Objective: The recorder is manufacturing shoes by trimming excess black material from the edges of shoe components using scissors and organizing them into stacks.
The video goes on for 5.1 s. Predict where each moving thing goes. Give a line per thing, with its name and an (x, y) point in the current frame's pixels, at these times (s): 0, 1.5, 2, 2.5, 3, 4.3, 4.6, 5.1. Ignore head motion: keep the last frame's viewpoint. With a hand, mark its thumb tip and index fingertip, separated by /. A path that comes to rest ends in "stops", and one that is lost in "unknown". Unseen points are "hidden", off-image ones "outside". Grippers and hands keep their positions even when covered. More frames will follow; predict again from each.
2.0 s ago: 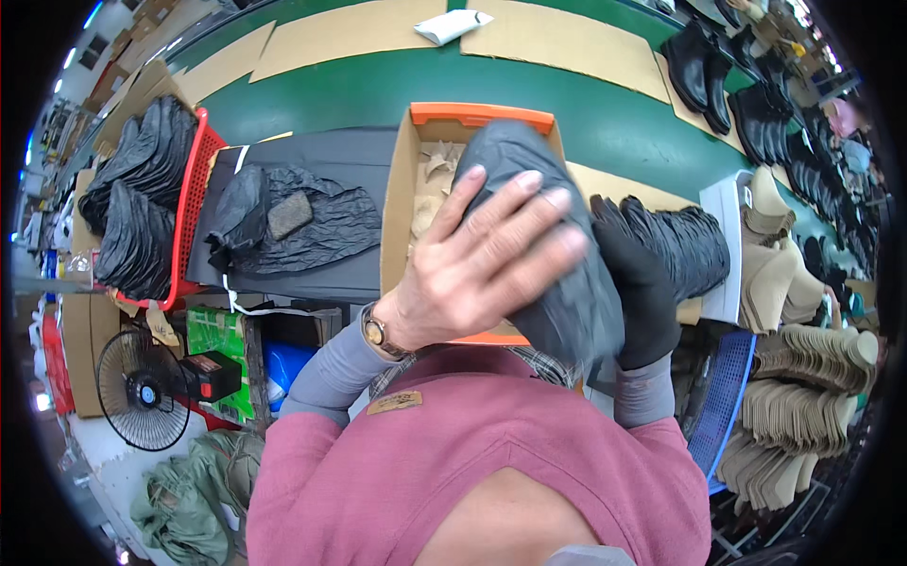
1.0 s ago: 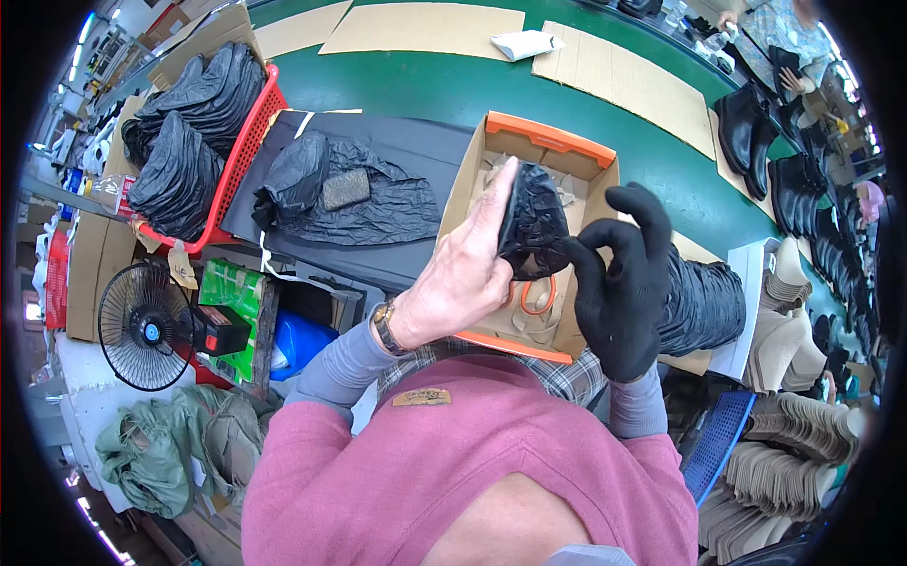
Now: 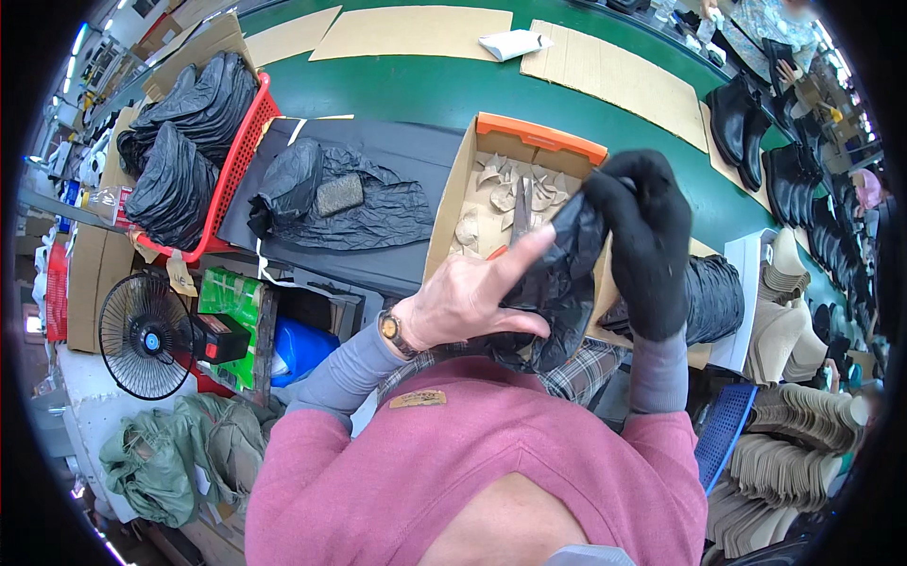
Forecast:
black shoe upper with beige stiffener: (556, 283) (533, 227) (541, 327) (543, 331) (524, 341) (416, 249) (412, 260) (465, 276)
orange-handled scissors: (522, 219) (522, 219) (522, 219) (522, 219) (522, 219) (517, 241) (527, 253) (580, 290)
left hand: (546, 325)/(554, 235) (493, 234)/(481, 211) (512, 345)/(493, 283) (497, 314)/(479, 299) (501, 315)/(469, 290) (375, 250)/(371, 208) (377, 262)/(376, 216) (419, 276)/(440, 227)
right hand: (596, 191)/(599, 178) (544, 277)/(541, 248) (563, 270)/(592, 231) (566, 271)/(554, 258) (495, 312)/(480, 282) (521, 286)/(525, 271) (548, 298)/(535, 295) (594, 355)/(582, 327)

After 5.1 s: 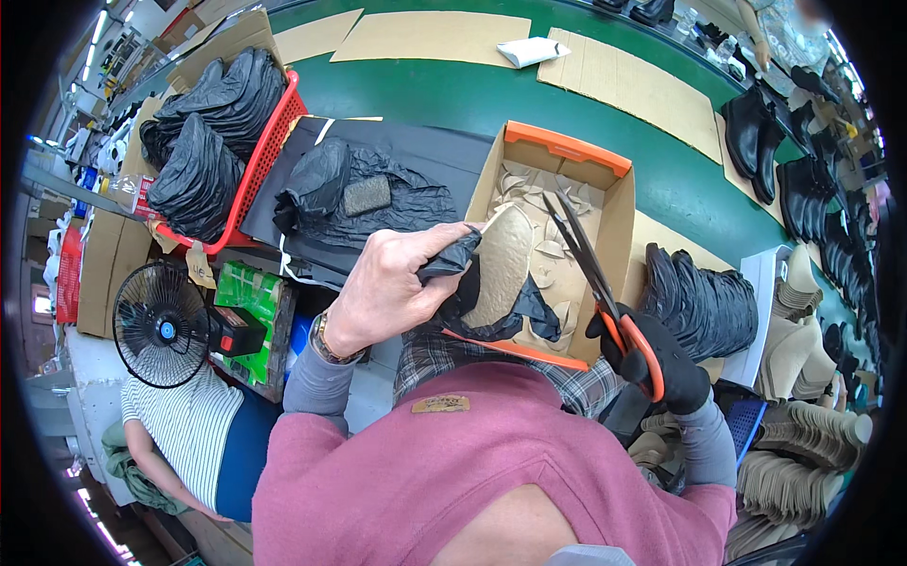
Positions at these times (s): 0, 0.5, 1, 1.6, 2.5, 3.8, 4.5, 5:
black shoe upper with beige stiffener: (493, 279) (513, 297) (512, 303) (508, 302) (504, 311) (510, 319) (519, 322) (524, 322)
orange-handled scissors: (602, 297) (596, 311) (598, 314) (592, 313) (587, 317) (579, 311) (582, 306) (581, 295)
left hand: (447, 277)/(470, 229) (477, 285)/(497, 246) (472, 297)/(504, 247) (480, 289)/(500, 250) (481, 290)/(492, 254) (496, 300)/(504, 274) (511, 301)/(518, 287) (514, 293)/(518, 285)
right hand: (613, 361)/(601, 334) (615, 385)/(604, 331) (591, 383)/(614, 332) (595, 383)/(603, 340) (584, 386)/(601, 344) (573, 376)/(590, 341) (575, 385)/(593, 343) (582, 368)/(587, 341)

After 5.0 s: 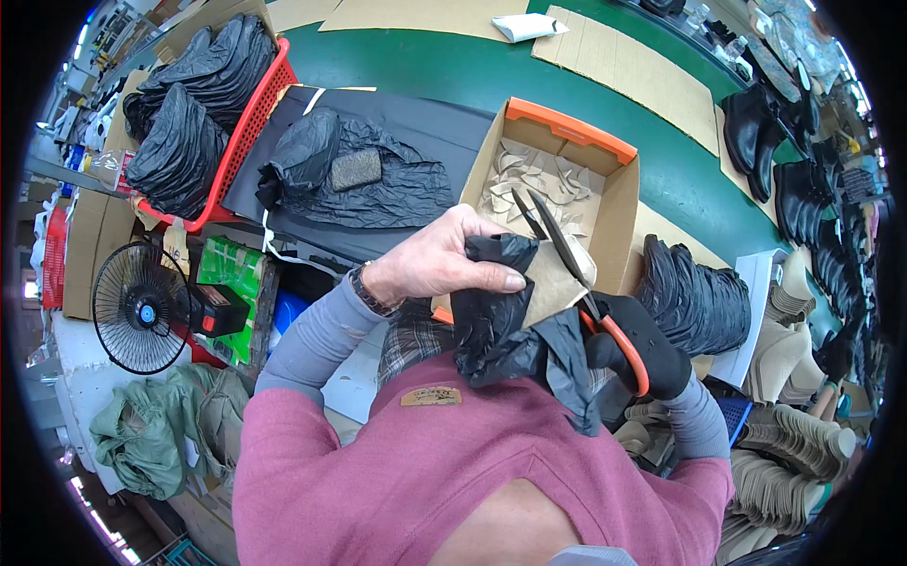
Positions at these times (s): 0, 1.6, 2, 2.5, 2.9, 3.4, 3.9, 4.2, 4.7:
black shoe upper with beige stiffener: (522, 314) (561, 259) (540, 120) (471, 225) (501, 206) (583, 164) (546, 170) (498, 202) (418, 156)
orange-handled scissors: (585, 290) hidden (531, 248) stops
left hand: (513, 283)/(517, 274) (496, 253)/(511, 163) (495, 200)/(463, 125) (441, 139)/(464, 151) (484, 175)/(495, 122) (491, 181)/(536, 172) (499, 204)/(436, 137) (417, 161)/(448, 150) (419, 224)/(357, 148)
right hand: (580, 366)/(586, 336) (728, 205)/(652, 133) (570, 272)/(569, 155) (564, 253)/(551, 220) (569, 300)/(588, 207) (548, 247)/(538, 222) (571, 213)/(564, 161) (536, 212)/(525, 170) (464, 144)/(433, 122)

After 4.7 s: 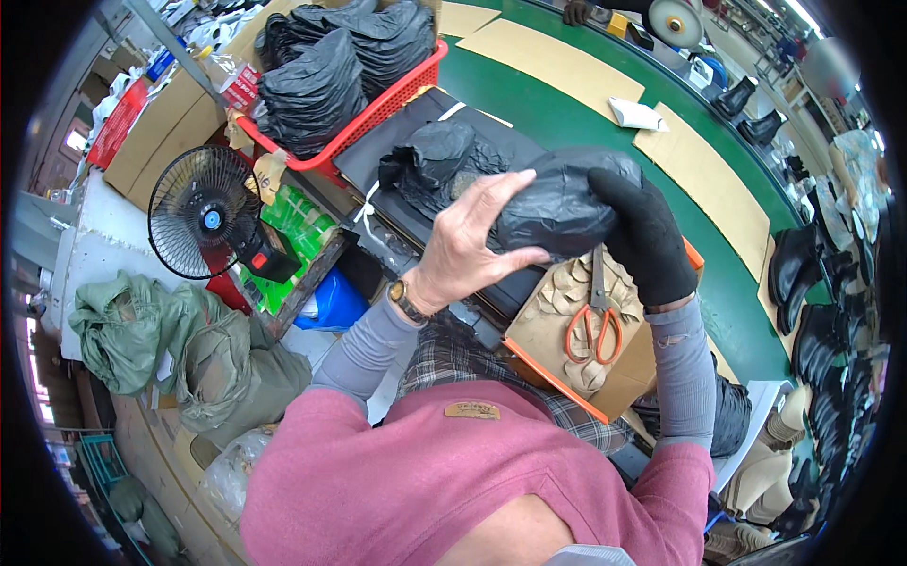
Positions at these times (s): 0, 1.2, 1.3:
left hand: (540, 256)/(529, 175) (424, 167)/(410, 128) (424, 164)/(408, 121)
right hand: (595, 208)/(585, 182) (722, 269)/(720, 254) (736, 289)/(737, 277)

